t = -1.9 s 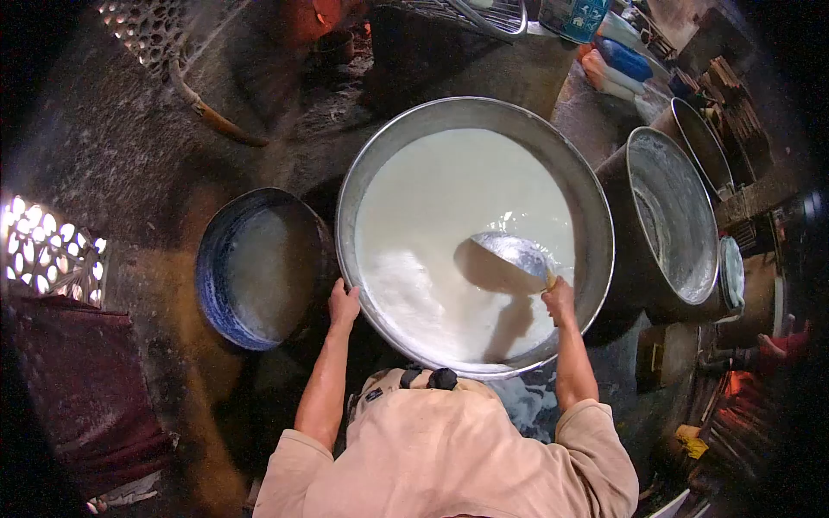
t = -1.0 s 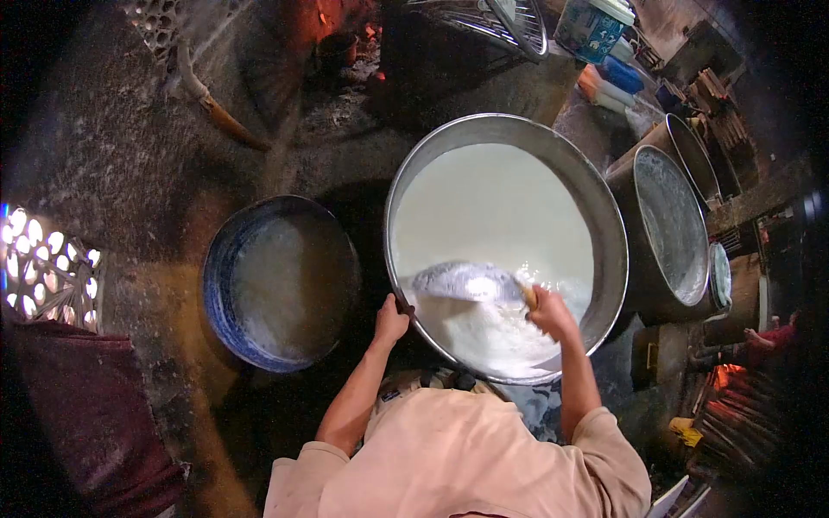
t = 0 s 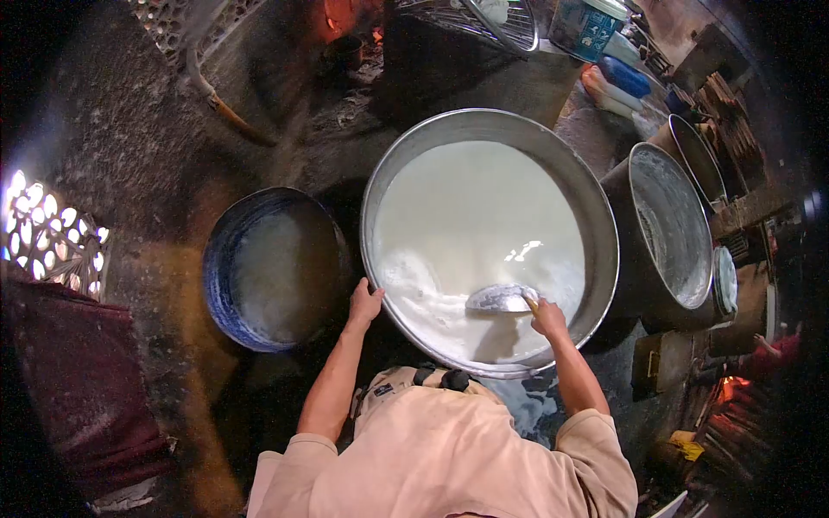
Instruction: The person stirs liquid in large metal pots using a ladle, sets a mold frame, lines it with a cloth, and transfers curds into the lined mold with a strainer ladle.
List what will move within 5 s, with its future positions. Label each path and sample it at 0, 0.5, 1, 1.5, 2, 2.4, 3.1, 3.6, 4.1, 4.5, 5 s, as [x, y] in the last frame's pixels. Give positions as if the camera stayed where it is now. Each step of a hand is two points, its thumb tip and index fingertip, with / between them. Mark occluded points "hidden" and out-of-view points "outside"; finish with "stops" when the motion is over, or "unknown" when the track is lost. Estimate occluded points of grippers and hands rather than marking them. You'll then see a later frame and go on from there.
metal ladle with wooden handle: [503, 299] [566, 269] [519, 264] [456, 289] [428, 214] [446, 250] [529, 315] [551, 251] [483, 287] [455, 303] [303, 207]
left hand: [382, 290]/[365, 277] [380, 290]/[362, 280] [382, 289]/[364, 279] [383, 289]/[372, 284] [385, 290]/[375, 283] [384, 289]/[373, 284] [380, 289]/[365, 279] [380, 290]/[364, 278] [383, 291]/[364, 277] [369, 293]/[358, 284] [279, 341]/[277, 339]
right hand: [538, 317]/[539, 307] [612, 304]/[613, 292] [550, 300]/[553, 294] [492, 328]/[498, 321] [488, 245]/[491, 230] [490, 269]/[486, 255] [578, 339]/[581, 325] [580, 288]/[583, 284] [517, 322]/[519, 318] [498, 347]/[504, 338] [343, 268]/[353, 259]

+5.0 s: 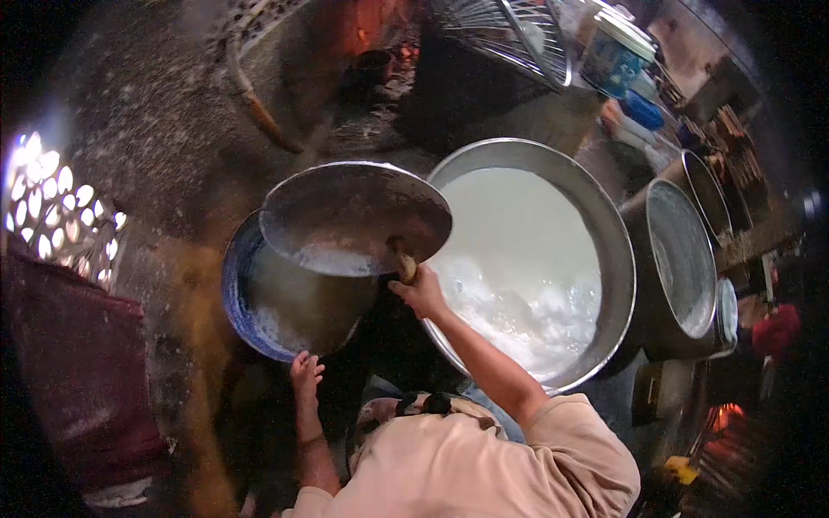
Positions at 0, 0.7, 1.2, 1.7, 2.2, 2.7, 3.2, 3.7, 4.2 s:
metal ladle with wooden handle: [358, 220] [322, 252] [304, 299] [314, 265] [498, 257] [524, 279] [540, 291] [603, 264] [475, 215]
left hand: [313, 354]/[308, 351] [267, 418]/[267, 419] [267, 431]/[267, 432] [266, 386]/[264, 383] [339, 368]/[333, 363] [378, 339]/[369, 336] [394, 329]/[386, 318] [424, 307]/[406, 293] [424, 308]/[410, 300]
right hand: [395, 285]/[404, 277] [343, 276]/[349, 274] [323, 333]/[325, 334] [361, 311]/[367, 309] [537, 317]/[541, 317] [534, 336]/[538, 335] [548, 341]/[550, 341] [625, 311]/[628, 310] [516, 243]/[514, 223]

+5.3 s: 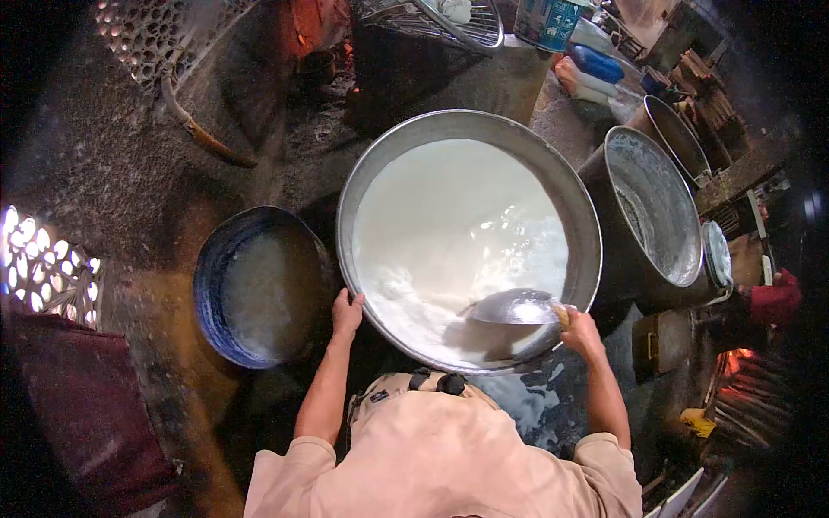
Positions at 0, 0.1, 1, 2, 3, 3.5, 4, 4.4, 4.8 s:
metal ladle with wooden handle: [514, 308] [532, 301] [469, 283] [410, 238] [537, 286] [502, 261] [440, 293] [413, 260] [408, 241]
right hand: [568, 331]/[567, 314] [589, 322]/[586, 303] [507, 316]/[509, 308] [456, 252]/[456, 241] [589, 310]/[587, 293] [539, 293]/[539, 285] [483, 328]/[484, 318] [479, 287]/[474, 267] [459, 255]/[446, 236]

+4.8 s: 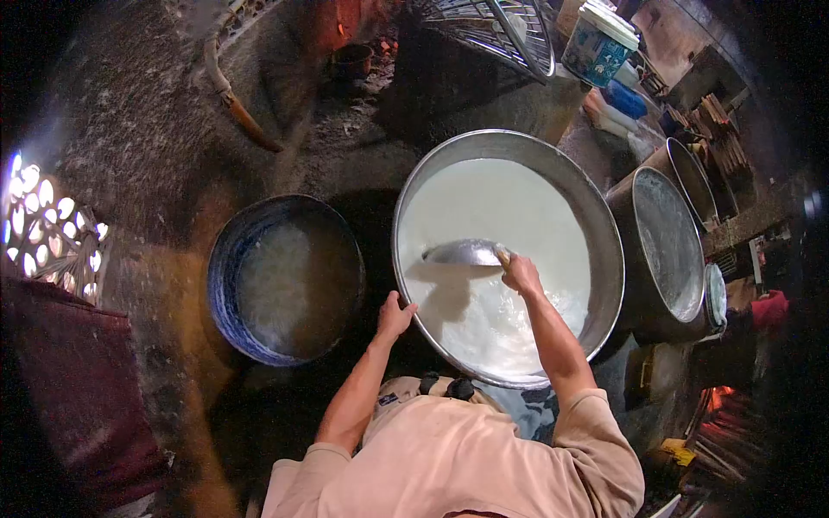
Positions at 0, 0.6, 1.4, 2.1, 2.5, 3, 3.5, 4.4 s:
metal ladle with wooden handle: [464, 254] [525, 326] [550, 279] [474, 305] [473, 240] [477, 278] [539, 325] [523, 295]
right hand: [512, 275]/[501, 255] [562, 347]/[558, 330] [576, 312]/[578, 302] [513, 345]/[515, 332] [529, 270]/[527, 249] [515, 296]/[517, 290] [582, 353]/[582, 341] [555, 328]/[555, 320]

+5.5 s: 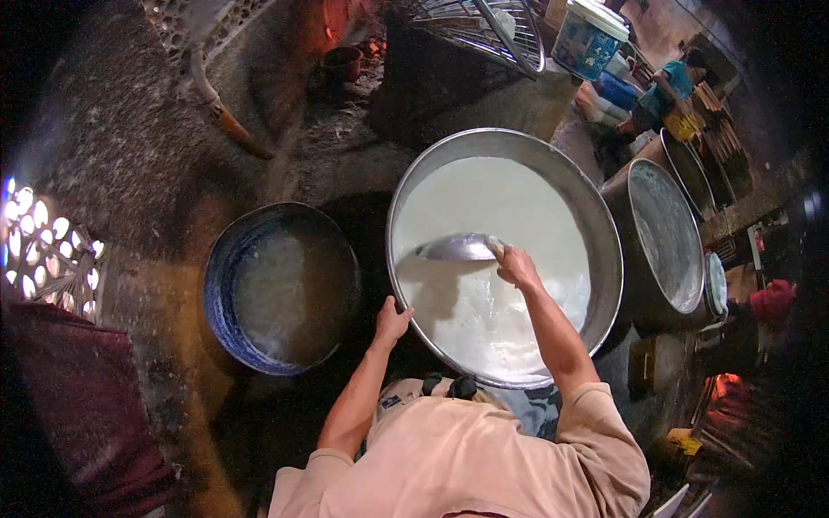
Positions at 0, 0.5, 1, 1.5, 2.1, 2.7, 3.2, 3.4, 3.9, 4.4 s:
metal ladle with wooden handle: [459, 247] [503, 310] [565, 324] [550, 279] [478, 308] [458, 239] [497, 302] [521, 319] [581, 280] [522, 294]
right hand: [508, 265]/[505, 258] [537, 329]/[537, 320] [613, 346]/[609, 329] [578, 311]/[579, 301] [515, 347]/[517, 336] [506, 263]/[503, 249] [536, 320]/[523, 300] [556, 340]/[557, 331] [617, 316]/[620, 300] [556, 326]/[554, 319]

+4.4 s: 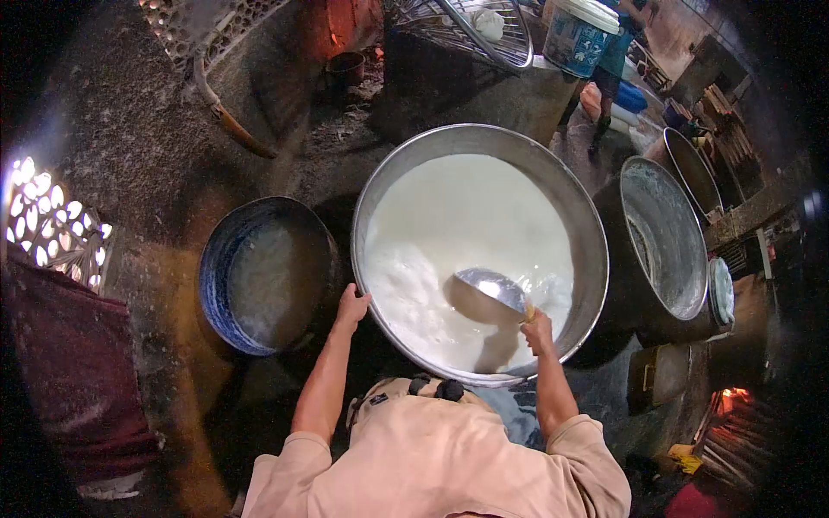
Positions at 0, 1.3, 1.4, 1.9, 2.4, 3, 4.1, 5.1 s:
metal ladle with wooden handle: [492, 289] [437, 267] [451, 281] [508, 327] [543, 264] [460, 298] [440, 264] [648, 372]
left hand: [367, 295]/[360, 288] [373, 296]/[363, 289] [373, 296]/[364, 290] [374, 298]/[359, 285] [369, 297]/[363, 290] [370, 296]/[363, 289] [371, 296]/[360, 287] [358, 368]/[351, 371]
right hand: [527, 324]/[527, 316] [480, 286]/[482, 277] [490, 300]/[494, 293] [556, 355]/[557, 338] [576, 302]/[579, 289] [496, 336]/[498, 327] [481, 285]/[483, 276] [639, 437]/[652, 427]

